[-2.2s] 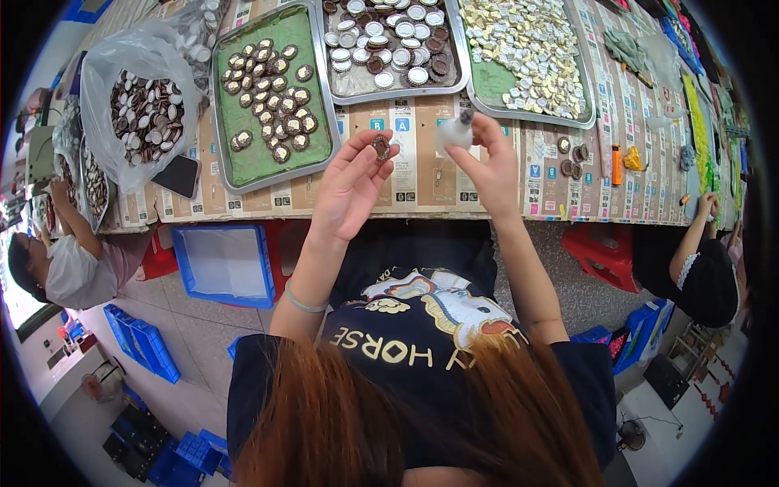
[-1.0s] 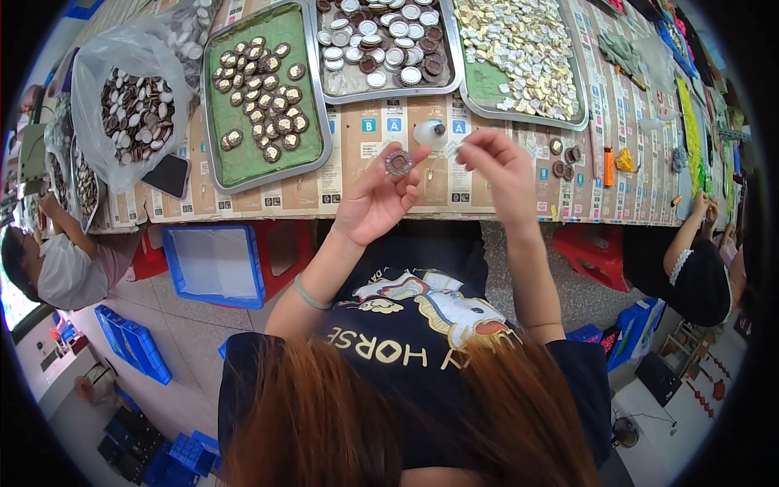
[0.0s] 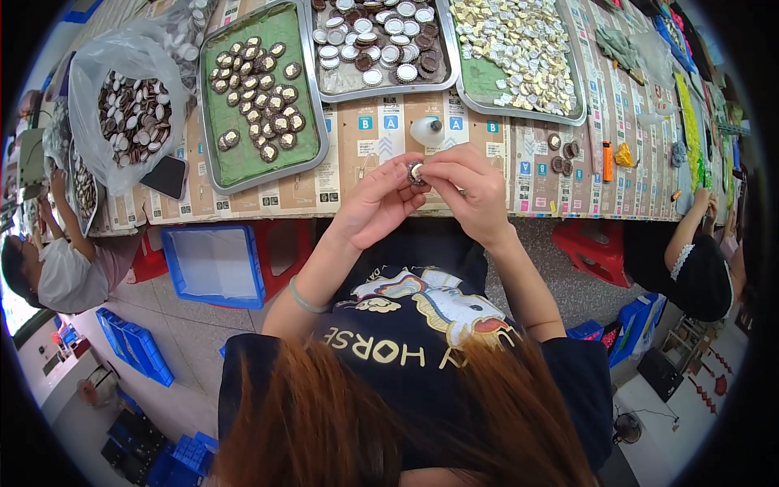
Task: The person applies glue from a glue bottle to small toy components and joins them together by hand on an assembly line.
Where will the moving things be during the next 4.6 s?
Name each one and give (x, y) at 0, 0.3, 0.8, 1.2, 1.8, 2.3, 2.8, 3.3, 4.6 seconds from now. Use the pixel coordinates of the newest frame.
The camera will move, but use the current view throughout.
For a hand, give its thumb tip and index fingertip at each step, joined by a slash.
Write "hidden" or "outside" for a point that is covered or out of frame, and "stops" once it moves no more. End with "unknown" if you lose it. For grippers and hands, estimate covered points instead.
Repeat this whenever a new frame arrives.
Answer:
white glue bottle: (427, 130) (427, 130) (427, 130) (427, 130) (427, 130) (450, 123) (456, 138) (477, 156) (487, 136)
brown round toy base: hidden hidden hidden hidden hidden (355, 60) (397, 144) (388, 146) (376, 146)
left hand: (398, 165)/(419, 157) (398, 164)/(418, 155) (397, 165)/(421, 155) (408, 175)/(426, 160) (302, 75)/(297, 66) (364, 68)/(362, 55) (379, 143)/(398, 126) (364, 148)/(385, 126) (365, 152)/(370, 132)
right hand: (432, 178)/(430, 170) (432, 181)/(428, 172) (426, 188)/(423, 162) (420, 192)/(423, 143) (443, 148)/(461, 106) (436, 139)/(439, 113) (452, 151)/(445, 115) (470, 171)/(495, 142) (484, 149)/(500, 125)

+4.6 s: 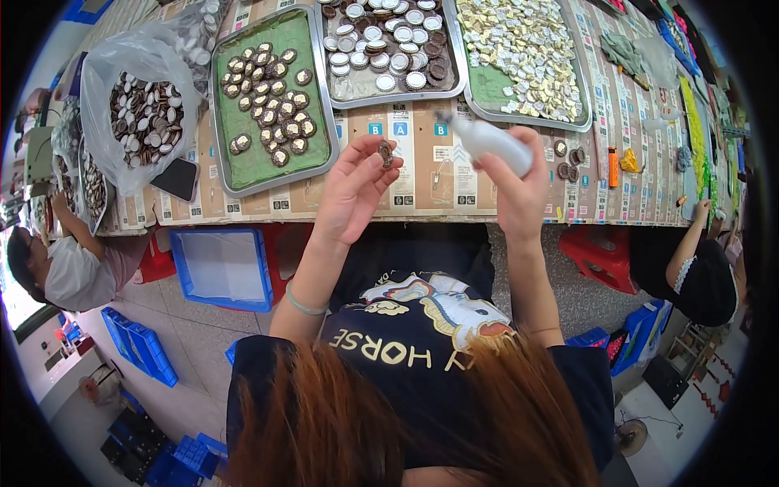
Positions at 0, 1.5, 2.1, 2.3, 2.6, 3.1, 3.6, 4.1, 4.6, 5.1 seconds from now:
white glue bottle: (491, 145) (436, 136) (436, 136) (436, 136) (436, 136) (436, 136) (436, 136) (458, 138) (453, 160) (431, 171)
brown round toy base: (385, 153) (428, 181) (430, 184) (428, 184) (430, 184) (407, 174) (270, 102) stops
brown round toy base: hidden hidden hidden hidden hidden hidden hidden (358, 57) (402, 145) (398, 159)
small gold insert: hidden (445, 171) (431, 182) (428, 183) (430, 183) (408, 173) hidden hidden hidden hidden
left hand: (374, 159)/(379, 139) (408, 181)/(425, 158) (414, 181)/(434, 167) (413, 181)/(432, 167) (417, 181)/(432, 168) (392, 167)/(404, 152) (337, 55)/(334, 51) (368, 65)/(355, 49) (387, 132)/(410, 131) (391, 160)/(398, 139)
right hand: (487, 157)/(503, 134) (459, 170)/(456, 162) (447, 190)/(443, 180) (446, 192)/(440, 183) (437, 199)/(434, 174) (437, 197)/(443, 152) (440, 159)/(454, 121) (453, 154)/(459, 130) (451, 176)/(446, 141) (431, 185)/(424, 153)

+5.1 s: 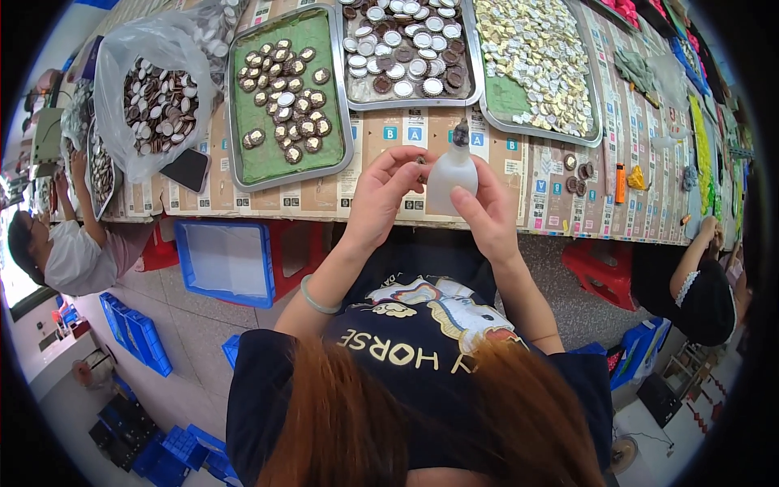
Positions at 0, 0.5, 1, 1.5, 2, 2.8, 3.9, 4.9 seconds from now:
white glue bottle: (453, 178) (490, 167) (490, 171) (486, 171) (504, 165) (451, 142) stops
brown round toy base: (420, 163) (402, 158) (411, 160) (412, 162) (402, 160) (416, 156) (450, 184) (445, 181)
small gold insert: hidden hidden hidden hidden hidden (534, 121) (470, 170) (444, 180)
left hand: (413, 164)/(421, 144) (379, 154)/(406, 139) (388, 157)/(411, 144) (391, 158)/(413, 147) (387, 161)/(399, 145) (391, 164)/(406, 133) (434, 184)/(451, 168) (428, 177)/(446, 165)
right hand: (453, 191)/(447, 159) (487, 181)/(497, 152) (484, 182)/(506, 158) (476, 183)/(499, 161) (498, 174)/(516, 153) (539, 114)/(540, 113) (478, 174)/(477, 167) (455, 197)/(453, 178)

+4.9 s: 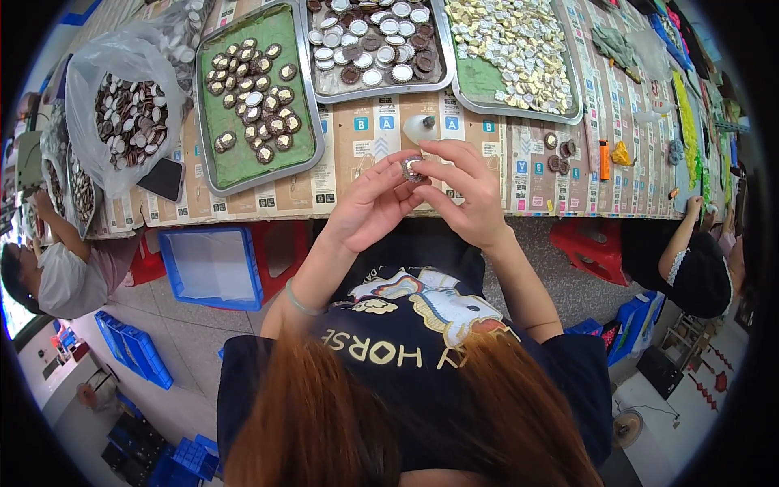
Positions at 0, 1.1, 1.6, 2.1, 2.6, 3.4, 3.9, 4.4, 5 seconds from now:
white glue bottle: (421, 128) (421, 128) (439, 126) (445, 139) (474, 154) (461, 133) (454, 122) (431, 125) (431, 125)
brown round toy base: (415, 169) (287, 70) hidden hidden hidden hidden hidden hidden hidden
brown round toy base: hidden hidden (341, 66) (384, 149) (384, 148) (383, 151) (372, 143) (345, 150) (386, 159)
small gold insert: (414, 168) (287, 68) hidden hidden hidden hidden hidden hidden hidden
left hand: (397, 166)/(415, 153) (290, 80)/(286, 68) (354, 69)/(355, 61) (367, 151)/(384, 129) (358, 148)/(382, 129) (358, 151)/(382, 135) (358, 155)/(364, 125) (321, 170)/(317, 130) (366, 164)/(379, 139)
right hand: (427, 186)/(423, 166) (445, 149)/(461, 115) (430, 141)/(431, 115) (436, 154)/(429, 125) (466, 170)/(490, 141) unknown

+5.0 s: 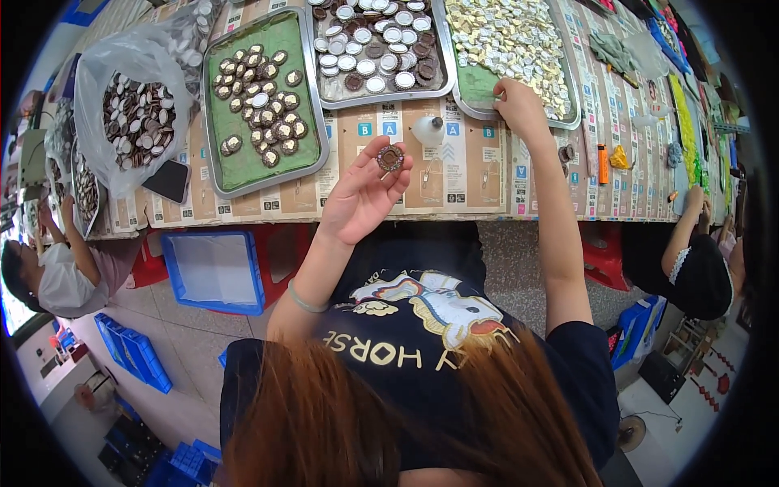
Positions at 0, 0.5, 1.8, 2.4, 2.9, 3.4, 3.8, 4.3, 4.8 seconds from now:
white glue bottle: (430, 130) (430, 130) (432, 130) (462, 171) (449, 174) (456, 171) (441, 118) (427, 120) (427, 120)
brown round toy base: (389, 158) (403, 164) (388, 159) (381, 156) (385, 162) (388, 162) (376, 161) (389, 161) (406, 169)
small gold insert: (498, 99) (454, 153) hidden hidden hidden hidden hidden (449, 149) (413, 166)
left hand: (371, 163)/(383, 140) (384, 161)/(405, 146) (368, 160)/(387, 141) (361, 155)/(385, 141) (365, 158)/(388, 144) (367, 158)/(391, 146) (356, 159)/(379, 148) (370, 156)/(391, 146) (389, 164)/(409, 155)
right hand: (501, 100)/(501, 92) (461, 160)/(463, 150) (436, 142)/(450, 119) (445, 185)/(473, 153) (430, 190)/(457, 160) (437, 184)/(464, 157) (435, 131)/(449, 107) (461, 151)/(460, 141) (425, 175)/(424, 166)

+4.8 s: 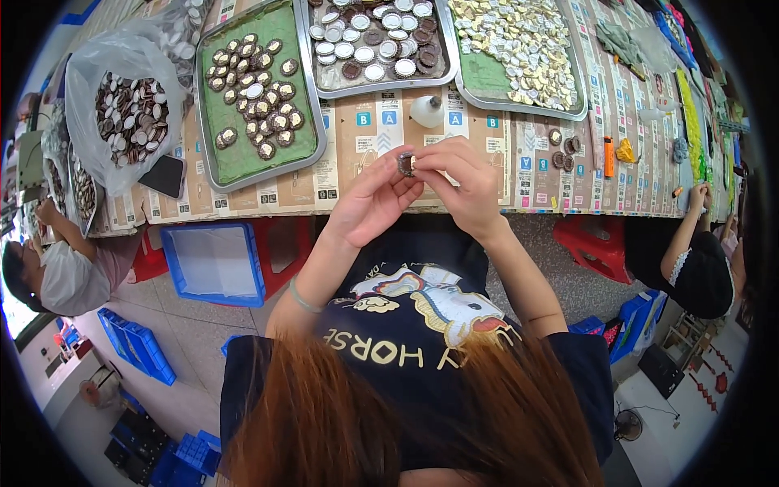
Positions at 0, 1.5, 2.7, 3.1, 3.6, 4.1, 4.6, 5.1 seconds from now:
white glue bottle: (427, 111) (427, 111) (429, 107) (439, 128) (467, 140) (458, 150) stops
brown round toy base: (352, 71) (352, 71) (344, 61) (404, 122) (370, 142) (374, 147) (381, 150) (372, 150)
left hand: (387, 159)/(408, 149) (401, 175)/(419, 158) (346, 66)/(338, 61) (403, 131)/(411, 107) (343, 139)/(373, 121) (348, 141)/(379, 133) (352, 142)/(387, 137) (348, 143)/(375, 137)
right hand: (425, 171)/(425, 162) (413, 193)/(416, 145) (424, 128)/(442, 90) (437, 145)/(434, 111) (463, 159)/(477, 123) (454, 167)/(480, 138) stops

